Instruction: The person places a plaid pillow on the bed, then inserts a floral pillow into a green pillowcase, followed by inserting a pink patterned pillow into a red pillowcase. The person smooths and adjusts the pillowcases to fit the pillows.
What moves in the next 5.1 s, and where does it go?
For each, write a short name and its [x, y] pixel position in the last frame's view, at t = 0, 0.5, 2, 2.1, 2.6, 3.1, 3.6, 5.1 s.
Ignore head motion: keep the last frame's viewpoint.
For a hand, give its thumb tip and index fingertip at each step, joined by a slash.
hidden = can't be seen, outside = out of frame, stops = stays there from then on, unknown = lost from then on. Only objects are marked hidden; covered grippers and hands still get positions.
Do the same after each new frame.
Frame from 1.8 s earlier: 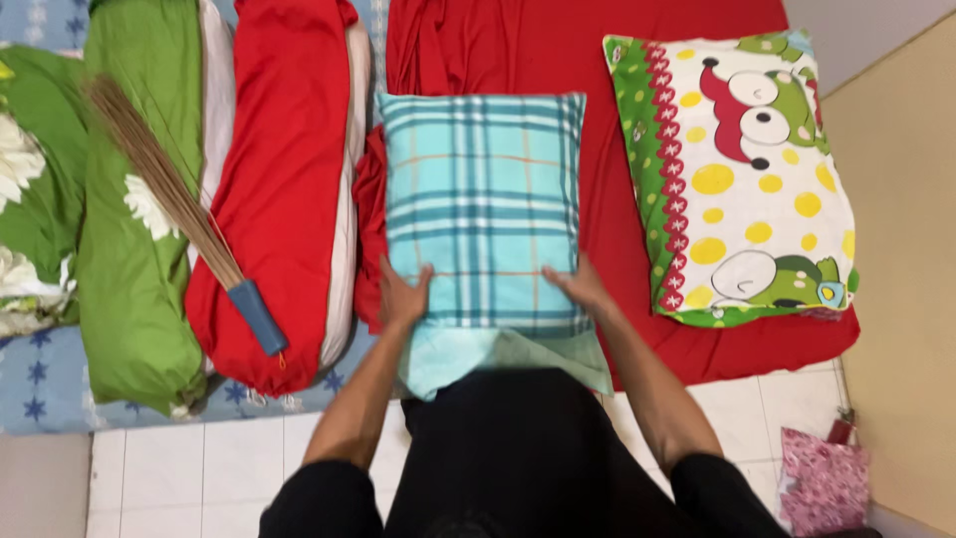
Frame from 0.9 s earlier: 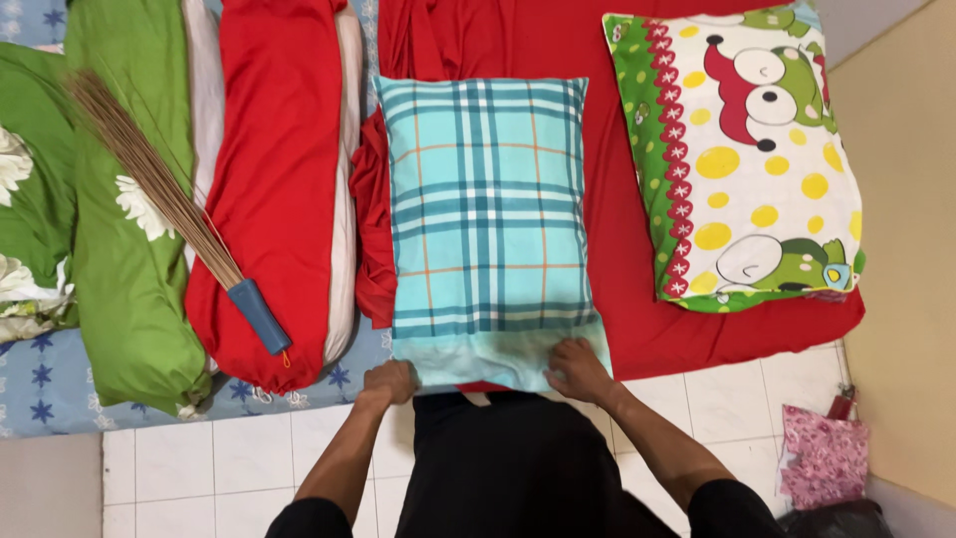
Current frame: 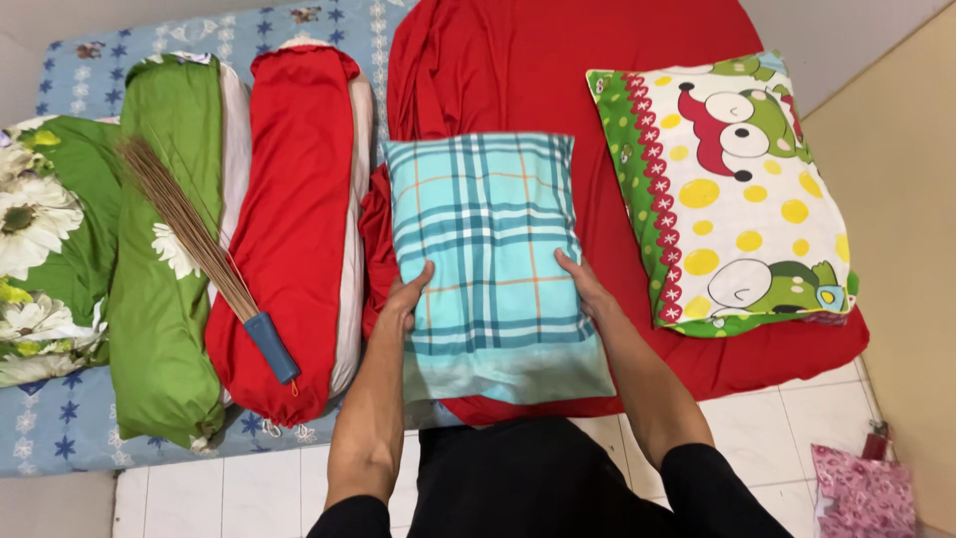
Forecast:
turquoise plaid pillow: [487, 262] [503, 311] [833, 159] [825, 153] [811, 151] [817, 159] [802, 190] hidden
left hand: [431, 265]/[418, 267] [448, 333]/[442, 324] [769, 206]/[724, 186] [759, 185]/[725, 176] [697, 224]/[688, 227] [702, 278]/[690, 275] [601, 423]/[596, 419] outside
right hand: [556, 251]/[556, 252] [579, 303]/[571, 296] [947, 168]/[935, 135] [931, 153]/[922, 130] [922, 165]/outside [870, 226]/[895, 192] [698, 369]/[693, 345] [321, 423]/[327, 419]

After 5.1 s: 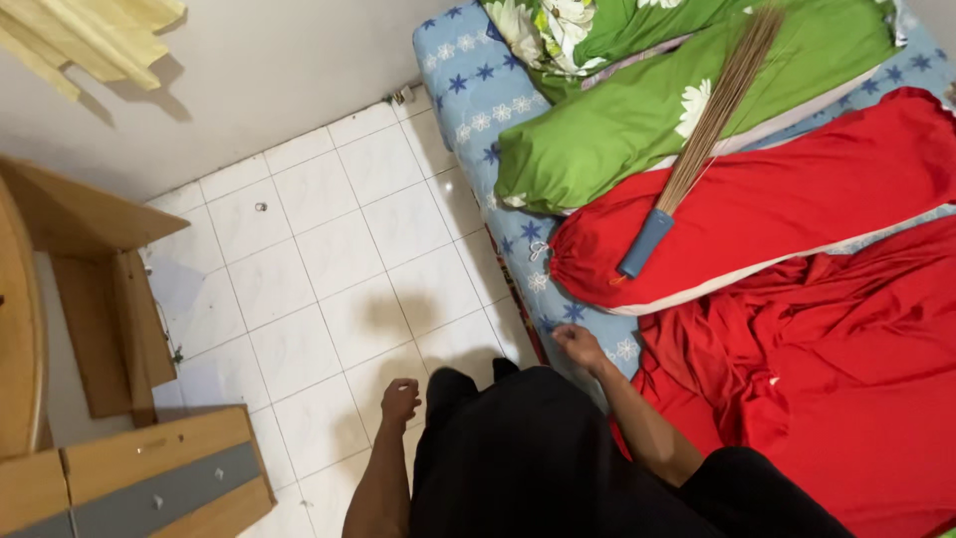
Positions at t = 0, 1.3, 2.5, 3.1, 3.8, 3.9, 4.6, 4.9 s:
green floral pillowcase: [605, 30] [605, 30] outside outside outside outside [532, 115] [573, 237]
left hand: [420, 383]/[420, 386] [391, 104]/[393, 109] outside outside outside outside [498, 39]/[533, 51] [548, 153]/[581, 167]
right hand: [550, 334]/[549, 335] [516, 102]/[516, 105] outside/[589, 17] outside/[497, 36] outside outside/[462, 15] [464, 163]/[506, 197] [503, 303]/[534, 320]

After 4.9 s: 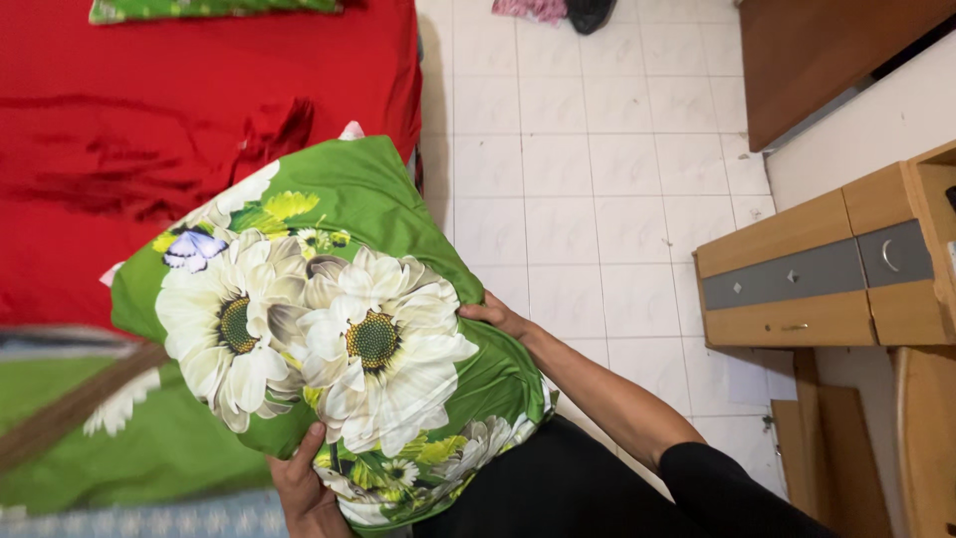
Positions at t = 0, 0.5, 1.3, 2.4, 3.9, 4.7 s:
green floral pillowcase: [351, 332] [397, 74] outside outside outside outside
left hand: [320, 427]/[295, 393] [344, 191]/[326, 166] [354, 27]/[333, 21] outside outside outside
right hand: [461, 312]/[438, 284] [485, 143]/[468, 139] outside outside outside outside

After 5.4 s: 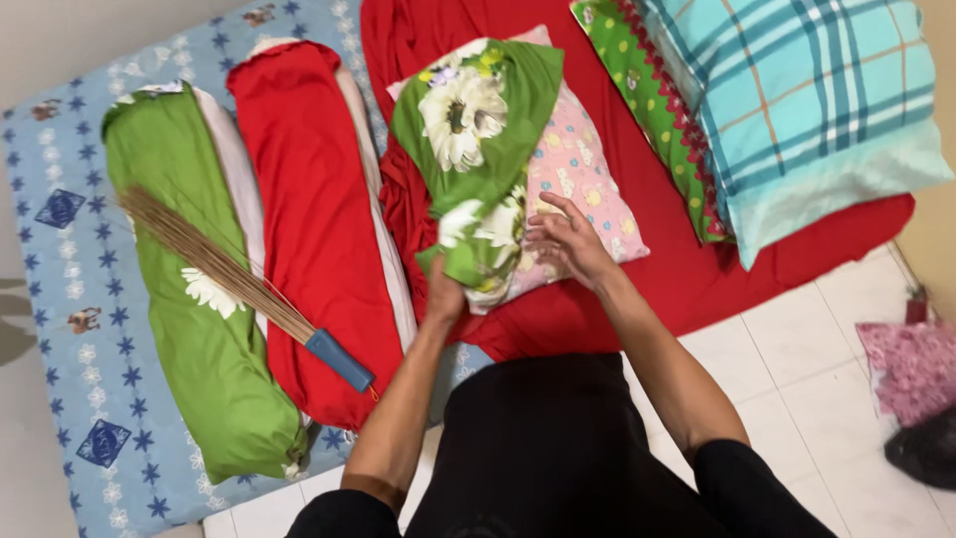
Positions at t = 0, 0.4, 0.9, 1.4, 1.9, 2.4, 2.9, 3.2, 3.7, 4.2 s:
green floral pillowcase: [478, 149] [445, 165] [473, 175] [483, 173] [480, 160] [474, 68] outside outside outside [462, 34]
pink patterned pillow: [565, 187] [565, 187] [565, 187] [565, 187] [565, 187] [565, 187] [565, 187] [565, 187] [565, 187] [503, 26]
left hand: [463, 247]/[476, 235] [403, 228]/[435, 208] [575, 328]/[562, 298] [502, 271]/[486, 261] [496, 248]/[470, 239] [438, 125]/[425, 130] outside outside [481, 93]/[451, 56] [468, 86]/[436, 73]
right hand: [550, 222]/[542, 198] [515, 237]/[508, 227] [549, 246]/[560, 202] [586, 238]/[594, 213] [553, 208]/[555, 194] [534, 151]/[552, 124] outside outside [543, 41]/[579, 34] [548, 93]/[563, 102]

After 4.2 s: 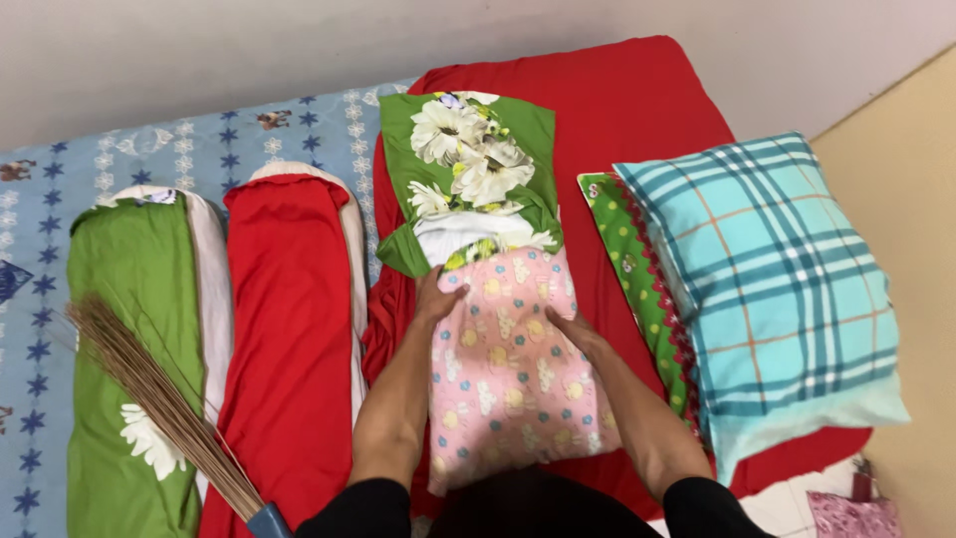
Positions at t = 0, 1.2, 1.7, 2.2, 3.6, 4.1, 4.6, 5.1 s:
green floral pillowcase: [471, 182] [471, 182] [471, 182] [471, 182] [467, 205] [478, 194] [477, 210] [482, 215]
pink patterned pillow: [515, 366] [531, 530] outside outside [536, 352] [540, 369] [530, 394] [525, 379]
left hand: [470, 286]/[441, 263] [495, 433]/[483, 417] [563, 520]/[575, 491] [514, 437]/[508, 399] [465, 278]/[463, 276] [447, 265]/[452, 257] [438, 276]/[435, 276] [467, 319]/[457, 312]
right hand: [546, 310]/[559, 308] [575, 403]/[574, 403] [686, 438]/[658, 426] [676, 373]/[635, 359] [511, 323]/[511, 285] [494, 312]/[499, 279] [459, 329]/[465, 299] [496, 280]/[500, 267]

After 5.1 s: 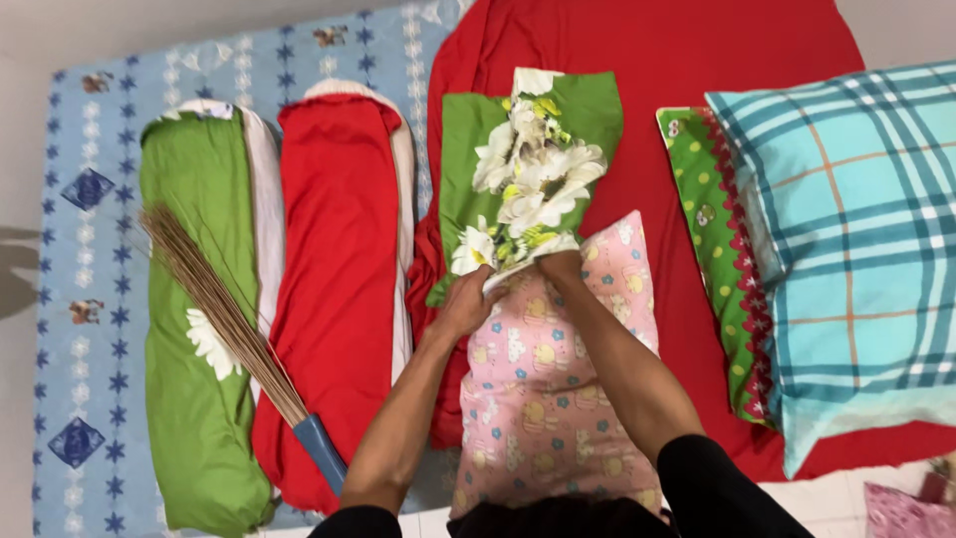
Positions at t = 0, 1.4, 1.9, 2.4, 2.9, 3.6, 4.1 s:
green floral pillowcase: [526, 179] [554, 200] [559, 197] [538, 208] [532, 211] [526, 218] [539, 226]
pink patterned pillow: [556, 377] [569, 401] [576, 385] [560, 402] [569, 403] stops
left hand: [501, 292]/[491, 283] [608, 303]/[596, 280] [542, 273]/[541, 243] [505, 290]/[502, 275] [548, 279]/[535, 268] [570, 293]/[549, 285] [469, 304]/[467, 295]
right hand: [536, 248]/[542, 234] [624, 239]/[628, 232] [622, 254]/[634, 239] [606, 290]/[600, 270] [593, 273]/[604, 268] [579, 298]/[599, 277] [540, 300]/[557, 258]

